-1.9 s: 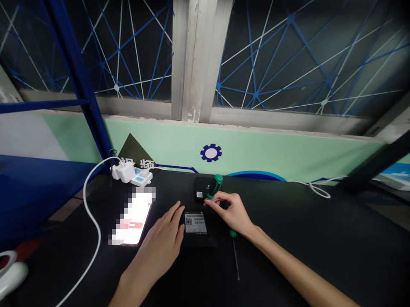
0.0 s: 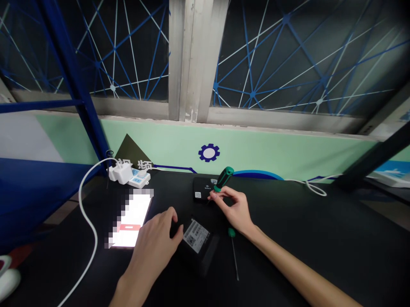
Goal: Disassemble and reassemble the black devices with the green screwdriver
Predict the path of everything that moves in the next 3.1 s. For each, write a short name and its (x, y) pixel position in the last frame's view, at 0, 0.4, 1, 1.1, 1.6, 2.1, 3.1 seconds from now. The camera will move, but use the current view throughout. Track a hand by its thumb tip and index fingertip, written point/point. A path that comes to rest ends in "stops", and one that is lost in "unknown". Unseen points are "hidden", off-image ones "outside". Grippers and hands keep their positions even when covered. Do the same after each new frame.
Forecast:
green and black screwdriver: (220, 184) (219, 186) (214, 189) (214, 191) (211, 187) stops
black device with large white label: (197, 241) (194, 235) (193, 231) (192, 229) stops
left hand: (177, 225)/(176, 226) (176, 225)/(176, 215) (176, 222)/(175, 210) stops
right hand: (211, 193)/(213, 201) (210, 195)/(212, 204) (206, 200)/(208, 209) (206, 201)/(208, 209) (203, 199)/(208, 207) (203, 199)/(203, 208) (201, 201)/(209, 208)

